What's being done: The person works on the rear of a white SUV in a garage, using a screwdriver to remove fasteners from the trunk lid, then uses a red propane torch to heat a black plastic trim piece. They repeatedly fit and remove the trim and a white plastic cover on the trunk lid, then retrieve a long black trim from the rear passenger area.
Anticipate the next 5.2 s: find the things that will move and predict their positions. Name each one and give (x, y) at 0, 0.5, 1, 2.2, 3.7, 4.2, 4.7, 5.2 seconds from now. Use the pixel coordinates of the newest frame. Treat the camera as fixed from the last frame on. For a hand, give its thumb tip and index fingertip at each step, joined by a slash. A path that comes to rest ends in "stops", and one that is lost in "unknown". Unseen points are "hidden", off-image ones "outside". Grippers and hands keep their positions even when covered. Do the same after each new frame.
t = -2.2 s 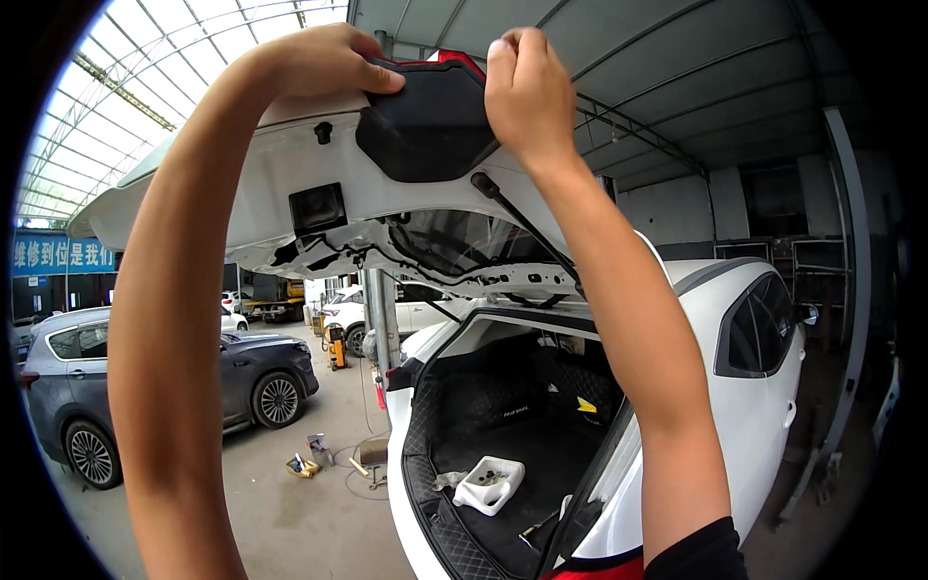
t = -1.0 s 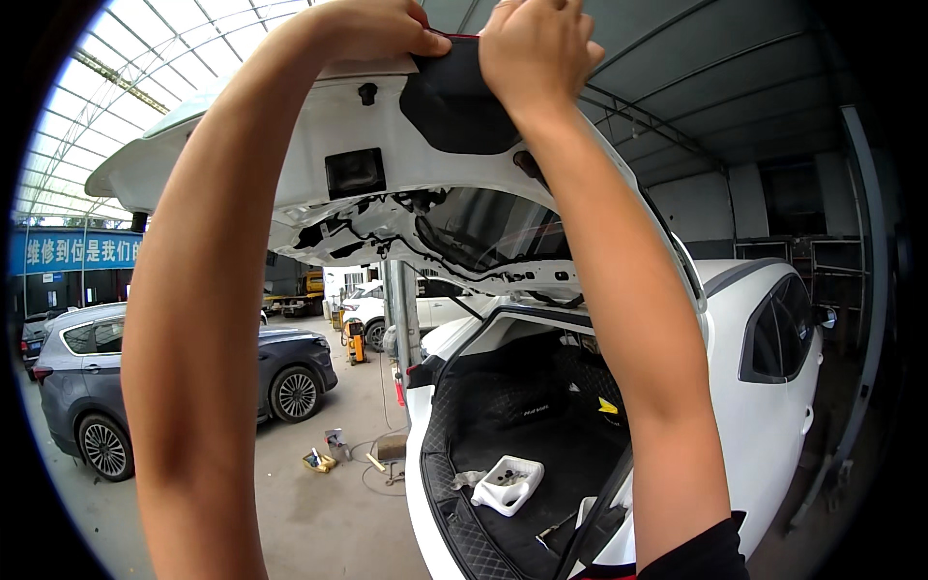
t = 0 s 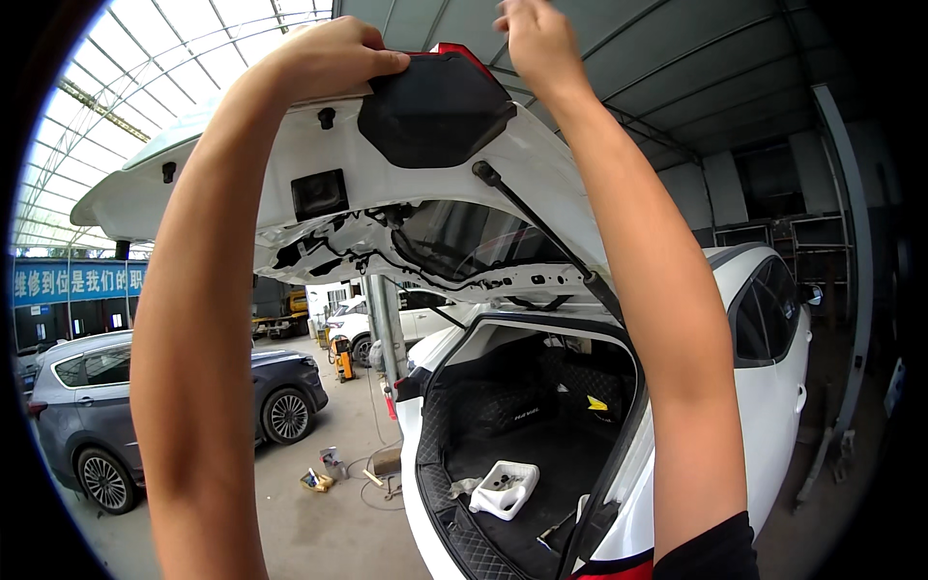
white SUV trunk lid: (392, 194) (400, 205) (380, 331) (391, 385) (395, 245) stops
left hand: (401, 63)/(374, 59) (396, 69)/(370, 66) (336, 252)/(308, 232) (297, 326)/(296, 314) (165, 402)/(181, 388) (304, 543)/(319, 525) (321, 529)/(348, 537) (303, 556)/(309, 560)
right hand: (502, 1)/(495, 13) (448, 11)/(444, 41) (466, 111)/(432, 159) (401, 243)/(419, 203) (627, 343)/(582, 338) (342, 547)/(350, 537) (330, 548)/(339, 531) (429, 512)/(434, 511)

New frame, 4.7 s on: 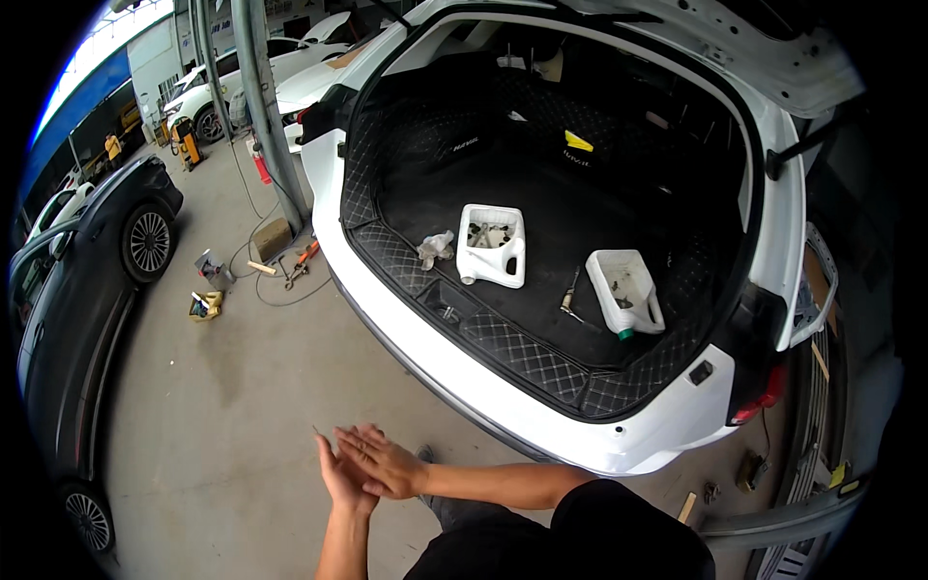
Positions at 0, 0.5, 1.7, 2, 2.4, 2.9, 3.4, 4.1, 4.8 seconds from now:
pair of grey work gloves with blue cuffs: (435, 249) (435, 249) (407, 275) (423, 263) (399, 273) (356, 305) (373, 335) (387, 331) (400, 327)
white cut-open jug tray holding fasteners: (492, 244) (492, 244) (492, 244) (492, 244) (492, 244) (481, 246) (429, 264) (430, 271) (437, 273)
steel wrenches: hidden (477, 237) (477, 237) (477, 237) (477, 237) (477, 237) (477, 237) (422, 286) (453, 247)
left hand: (309, 442)/(349, 424) (270, 460)/(279, 459) (377, 248)/(392, 242) (384, 225)/(383, 225) (379, 248)/(390, 256) (345, 269)/(354, 261) (394, 292)/(407, 276) (391, 301)/(410, 286) (404, 290)/(415, 281)
right hand: (363, 477)/(349, 435) (394, 305)/(397, 300) (390, 245)/(403, 244) (438, 250)/(443, 251) (383, 259)/(389, 253) (447, 278)/(459, 266) (407, 308)/(418, 300) (422, 292)/(432, 289) (442, 243)/(446, 251)

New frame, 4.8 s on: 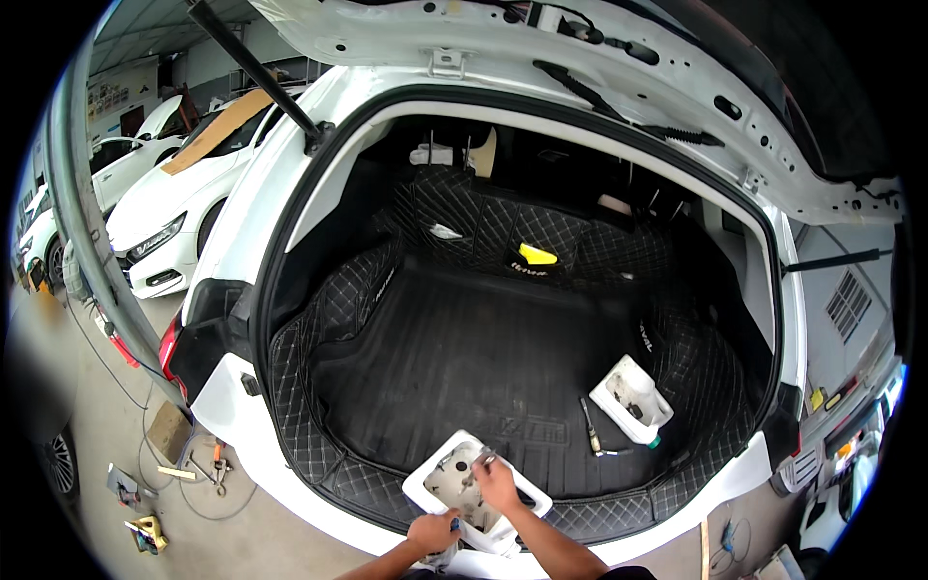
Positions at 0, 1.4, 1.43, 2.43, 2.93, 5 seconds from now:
pair of grey work gloves with blue cuffs: (447, 545) (410, 575) (411, 576) (444, 552) hidden hidden
steel wrenches: (483, 458) (393, 517) (393, 517) (452, 516) (473, 525) (142, 557)
left hand: (460, 531)/(458, 512) (399, 560)/(397, 566) (399, 561)/(397, 567) (452, 546)/(443, 545) (464, 561)/(452, 560) unknown
right hand: (475, 465)/(480, 467) (459, 476)/(452, 463) (457, 475)/(450, 462) (464, 473)/(462, 473) (496, 500)/(496, 501) (152, 559)/(152, 559)

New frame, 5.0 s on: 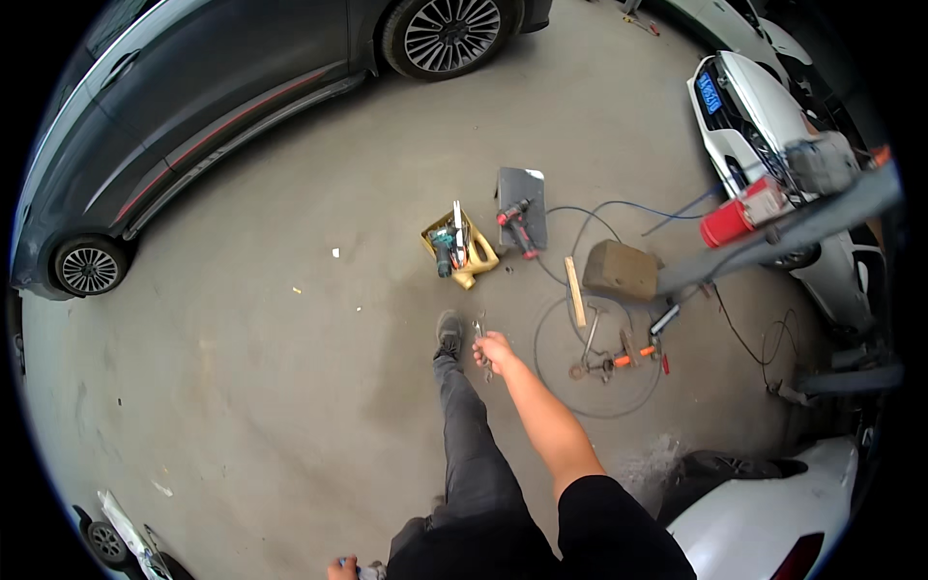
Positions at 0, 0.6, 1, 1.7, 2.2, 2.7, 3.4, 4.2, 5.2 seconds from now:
pair of grey work gloves with blue cuffs: (368, 571) (354, 450) (343, 256) (359, 298) (404, 562) outside outside outside outside
steel wrenches: (483, 348) (458, 224) (463, 186) hidden hidden hidden hidden hidden hidden
left hand: (350, 552)/(352, 557) (354, 427)/(346, 435) (341, 261)/(337, 259) (326, 288)/(354, 297) (387, 558)/(405, 552) outside outside outside outside
right hand: (476, 338)/(474, 338) (457, 261)/(466, 253) (364, 261)/(359, 279) (362, 280)/(367, 299) (398, 571)/(393, 558) outside outside outside outside

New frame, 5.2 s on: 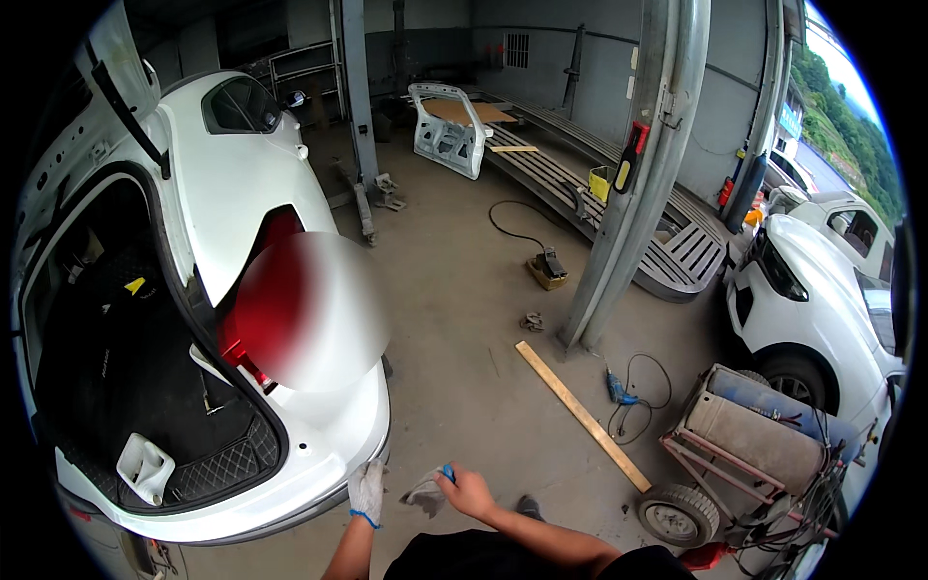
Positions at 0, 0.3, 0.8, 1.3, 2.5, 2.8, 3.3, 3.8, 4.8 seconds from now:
pair of grey work gloves with blue cuffs: (426, 490) (476, 456) (470, 497) (435, 512) (209, 434) (211, 413) (211, 413) (211, 413) hidden
left hand: (382, 461)/(392, 471) (457, 452)/(481, 444) (472, 489)/(466, 483) (450, 513)/(443, 497) outside/(287, 573) outside outside/(366, 578) (435, 509)/(433, 507) (387, 311)/(389, 316)
right hand: (434, 477)/(448, 480) (473, 459)/(475, 451) (485, 468)/(480, 462) (427, 493)/(423, 499) (218, 452)/(208, 438) (154, 478)/(145, 466) (395, 530)/(401, 525) (532, 463)/(543, 464) (320, 168)/(312, 161)

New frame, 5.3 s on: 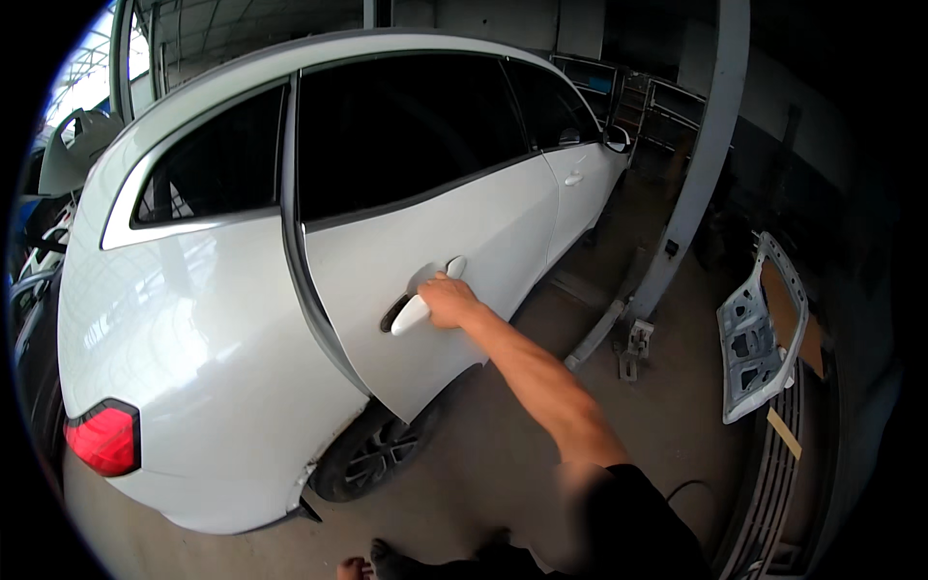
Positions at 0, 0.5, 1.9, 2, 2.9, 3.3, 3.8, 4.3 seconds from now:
white rear passenger door: (428, 239) (649, 255) (645, 268) (645, 268) (645, 268) (645, 268) hidden hidden
long black trim panel with white padding: hidden (330, 239) (330, 239) (330, 239) (324, 235) (357, 202) (371, 212) (364, 228)
blue license plate: hidden hidden (328, 199) (328, 199) (328, 199) (328, 199) (338, 214) (337, 226)
left hand: (360, 560)/(366, 560) (436, 503)/(438, 503) (373, 286)/(360, 286) (356, 272)/(342, 271) (277, 238)/(267, 236) (329, 191)/(324, 188) (366, 209)/(361, 205) (350, 235)/(344, 235)
right hand: (441, 310)/(431, 304) (773, 382)/(776, 366) (478, 299)/(476, 302) (462, 288)/(460, 291) (455, 295)/(455, 297) (432, 263)/(431, 262) (360, 227)/(353, 211) (348, 231)/(342, 220)

